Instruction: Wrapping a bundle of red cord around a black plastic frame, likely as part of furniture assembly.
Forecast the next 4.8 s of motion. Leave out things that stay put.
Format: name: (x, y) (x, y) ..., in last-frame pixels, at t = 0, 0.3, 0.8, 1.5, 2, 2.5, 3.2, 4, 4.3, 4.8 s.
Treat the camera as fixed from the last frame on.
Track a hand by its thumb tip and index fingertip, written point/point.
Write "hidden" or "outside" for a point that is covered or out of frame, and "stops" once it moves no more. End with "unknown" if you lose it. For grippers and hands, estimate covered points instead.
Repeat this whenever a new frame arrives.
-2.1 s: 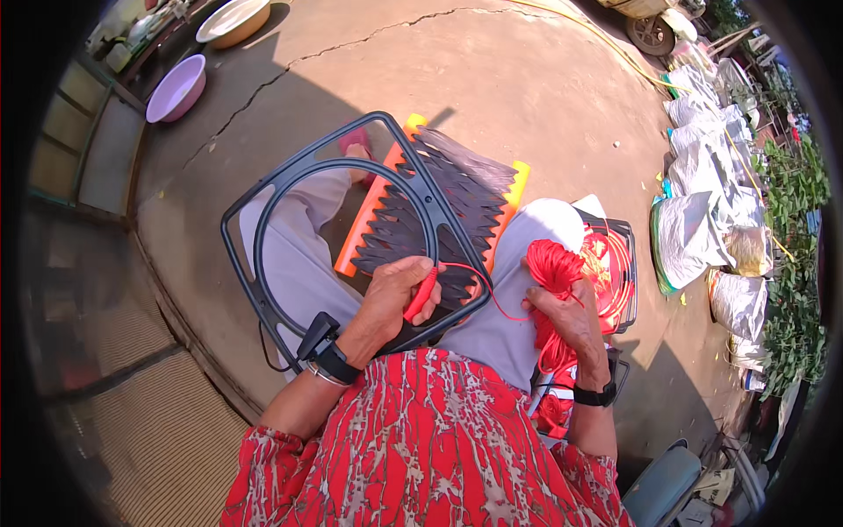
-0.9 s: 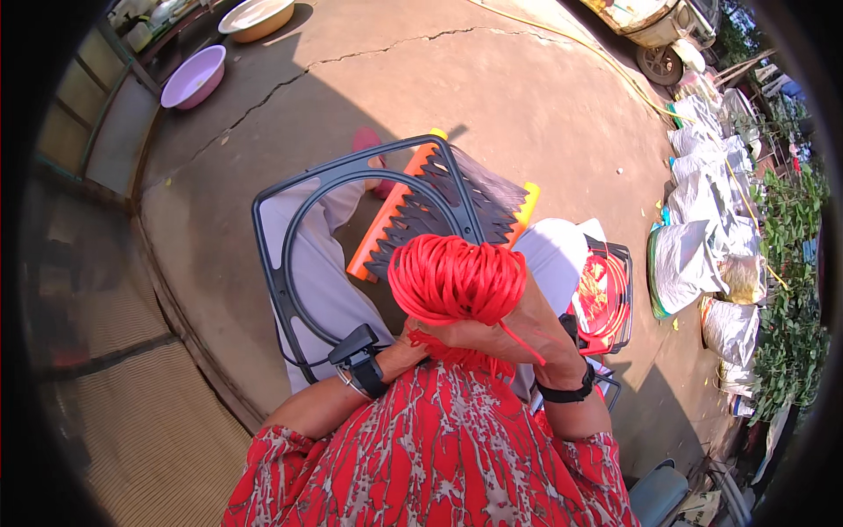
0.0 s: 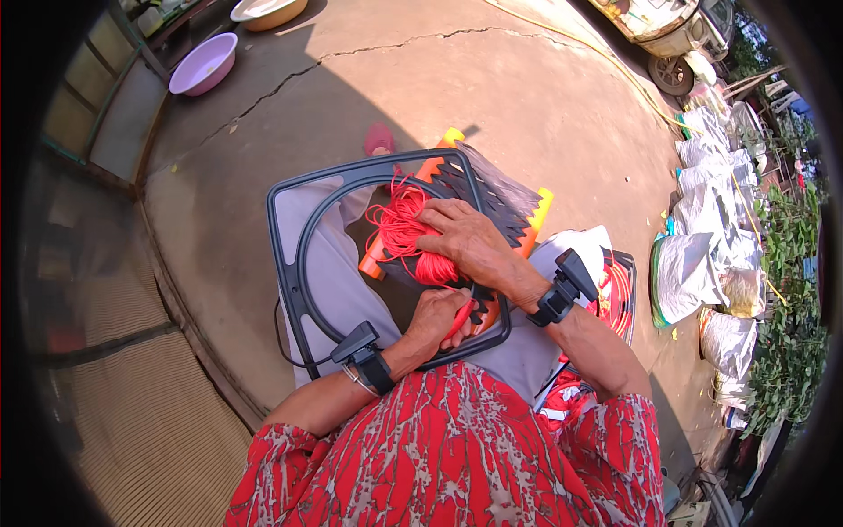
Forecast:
black plastic frame with inner ring: (385, 266) (386, 268) (370, 253) (360, 259) (362, 258) (353, 258) (356, 255) (379, 259) (381, 255) (388, 263)
bundle of red cord: (414, 233) (421, 236) (427, 237) (420, 237) (433, 285) (432, 269) (655, 360) (526, 377) (602, 353) (649, 337)
left hand: (465, 288)/(475, 309) (465, 295)/(474, 315) (442, 273)/(452, 294) (438, 259)/(444, 270) (435, 260)/(446, 275) (432, 260)/(441, 271) (429, 248)/(443, 262) (449, 274)/(464, 294) (450, 276)/(468, 296) (485, 307)/(485, 308)
right hand: (443, 250)/(426, 241) (448, 258)/(430, 250) (481, 277)/(484, 265) (453, 292)/(467, 275) (447, 286)/(453, 264) (439, 286)/(442, 256) (651, 340)/(648, 337) (511, 383)/(509, 380) (609, 336)/(613, 334) (643, 346)/(659, 327)

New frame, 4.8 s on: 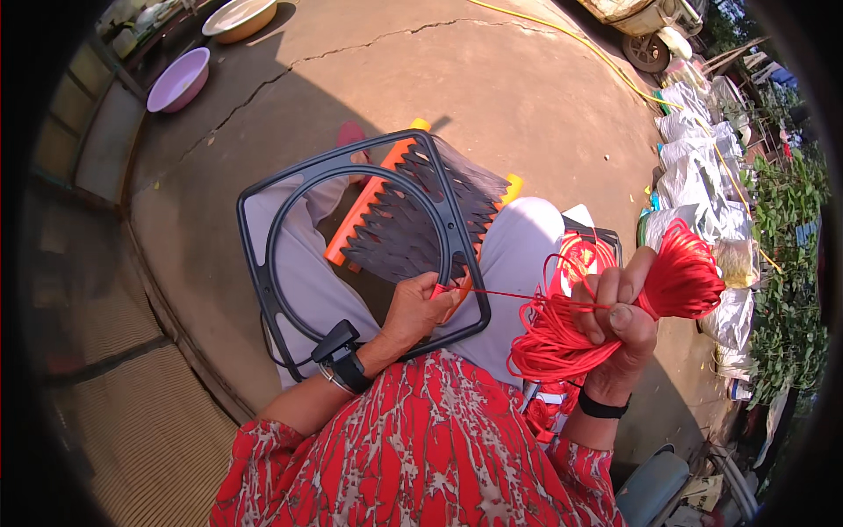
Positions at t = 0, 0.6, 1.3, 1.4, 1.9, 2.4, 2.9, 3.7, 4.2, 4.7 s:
black plastic frame with inner ring: (360, 253) (357, 256) (365, 264) (365, 262) (366, 267) (365, 267) (346, 259) (342, 256) (337, 257) (332, 260)
bundle of red cord: (619, 303) (406, 188) (386, 217) (387, 220) (397, 221) (405, 216) (402, 239) (433, 268) (432, 269) (434, 278)
left hand: (458, 289)/(458, 291) (424, 268)/(439, 292) (437, 284)/(452, 306) (436, 284)/(451, 306) (430, 294)/(442, 312) (417, 288)/(428, 303) (405, 273)/(415, 287) (404, 269)/(418, 283) (395, 271)/(414, 284) (383, 266)/(404, 276)
right hand: (613, 313)/(630, 294) (408, 192)/(392, 150) (391, 240)/(375, 214) (398, 242)/(380, 228) (409, 246)/(397, 242) (426, 266)/(417, 262) (449, 302)/(449, 269) (458, 311)/(465, 305) (467, 307)/(443, 267) (448, 304)/(439, 269)

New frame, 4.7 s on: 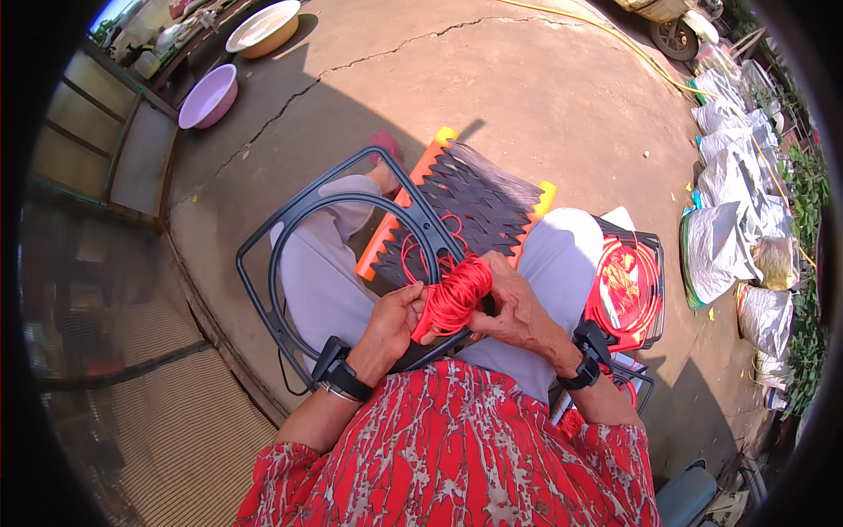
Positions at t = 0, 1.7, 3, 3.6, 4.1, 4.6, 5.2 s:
black plastic frame with inner ring: (356, 274) (358, 270) (357, 271) (350, 251) (346, 253) (349, 260) (339, 246)
bundle of red cord: (453, 292) (640, 349) (618, 302) (459, 302) (463, 312) (467, 317) (462, 303)
left hand: (408, 279)/(429, 288) (419, 270)/(431, 287) (439, 285)/(447, 292) (401, 195)/(417, 196) (399, 205)/(421, 220) (406, 218)/(432, 233) (391, 201)/(432, 221)
right hand: (469, 319)/(458, 284) (649, 325)/(650, 320) (616, 302)/(622, 292) (428, 295)/(441, 285) (427, 315)/(434, 291) (431, 318)/(437, 297) (428, 310)/(430, 285)

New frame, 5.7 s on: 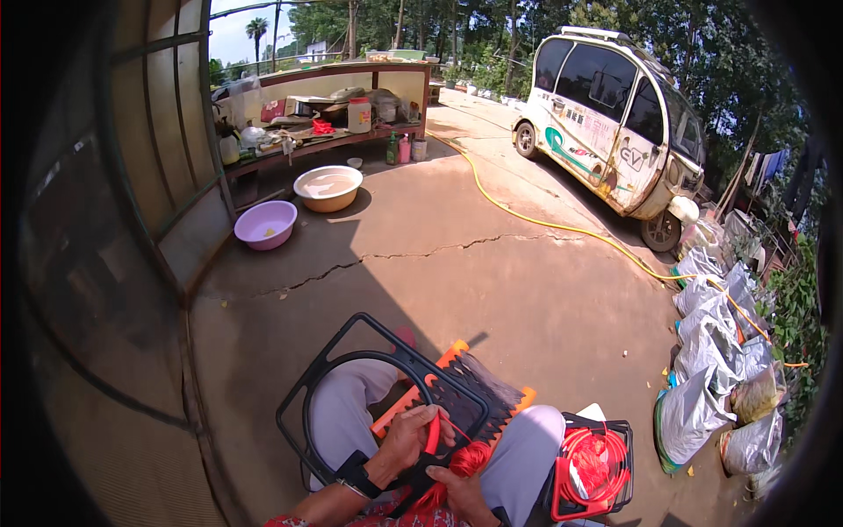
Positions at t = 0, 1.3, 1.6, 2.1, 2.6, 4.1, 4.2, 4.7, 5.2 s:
black plastic frame with inner ring: (377, 416) (399, 406) (405, 416) (402, 424) (404, 434) (372, 407) (373, 405) (376, 410) (370, 412)
bundle of red cord: (454, 472) (501, 490) (513, 480) (524, 467) (444, 401) (444, 416) (446, 415) (448, 445) (423, 418)
left hand: (432, 408)/(447, 416) (460, 434)/(458, 446) (461, 462)/(457, 472) (459, 469)/(453, 478) (465, 475)/(458, 492) (429, 432)/(429, 447) (429, 432)/(428, 447) (432, 432)/(436, 445) (426, 430)/(432, 437)
right hand: (430, 471)/(437, 455) (483, 479)/(487, 479) (495, 474)/(501, 474) (504, 462)/(509, 463) (444, 418)/(432, 398) (426, 465)/(449, 462) (427, 461)/(450, 461) (455, 453)/(460, 464) (426, 447)/(437, 421)

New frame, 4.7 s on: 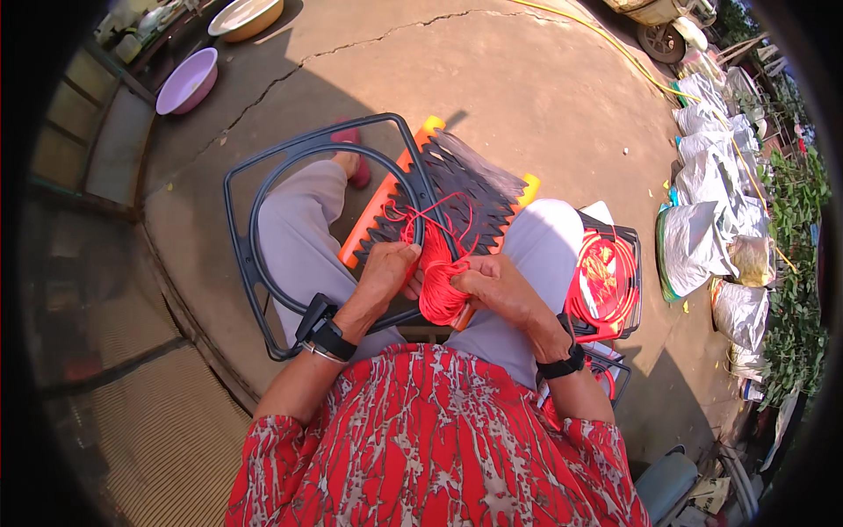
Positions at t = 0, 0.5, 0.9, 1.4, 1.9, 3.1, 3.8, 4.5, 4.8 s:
black plastic frame with inner ring: (339, 235) (332, 240) (331, 239) (321, 240) (325, 241) (372, 261) stops
bundle of red cord: (439, 267) (398, 234) (437, 233) (661, 348) (646, 331) (595, 267) (634, 228) (621, 223) (608, 223)
left hand: (416, 247)/(424, 264) (407, 246)/(417, 254) (411, 251)/(422, 269) (384, 220)/(401, 240) (389, 233)/(402, 253) (462, 298)/(455, 307) (453, 291)/(454, 304) (450, 296)/(443, 306) (454, 296)/(437, 306)
right hand: (450, 278)/(459, 293) (409, 276)/(417, 234) (435, 249)/(433, 232) (685, 325)/(671, 328) (663, 314)/(653, 314) (555, 274)/(577, 245) (614, 202)/(631, 182) (602, 198)/(617, 179) (574, 205)/(592, 169)

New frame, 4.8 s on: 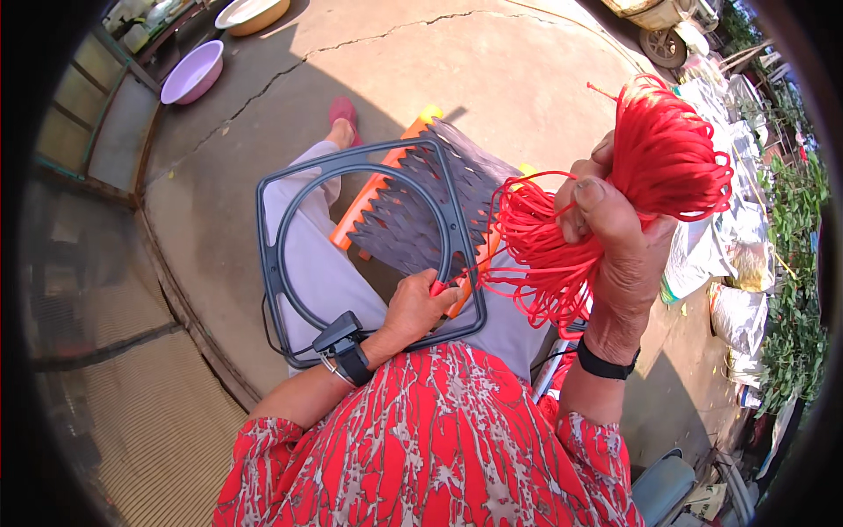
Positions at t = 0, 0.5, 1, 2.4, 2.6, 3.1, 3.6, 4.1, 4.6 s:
black plastic frame with inner ring: (367, 250) (371, 255) (369, 254) (345, 244) (345, 247) (348, 244) (348, 242) (352, 242) (355, 240)
bundle of red cord: (613, 200) (394, 166) (401, 68) (403, 234) (437, 258) (425, 277) (668, 303) (536, 288) (524, 287)
left hand: (453, 287)/(435, 298) (441, 274)/(451, 296) (444, 277)/(453, 304) (417, 248)/(420, 271) (420, 252)/(425, 275) (410, 263)/(424, 259) (416, 250)/(426, 271) (417, 251)/(434, 266) (420, 252)/(439, 272)
right hand: (578, 181)/(595, 149) (384, 166)/(379, 96) (393, 104)/(411, 47) (442, 276)/(456, 260) (452, 285)/(468, 270) (436, 300)/(414, 267) (673, 289)/(679, 284) (526, 275)/(533, 256) (502, 284)/(502, 257)

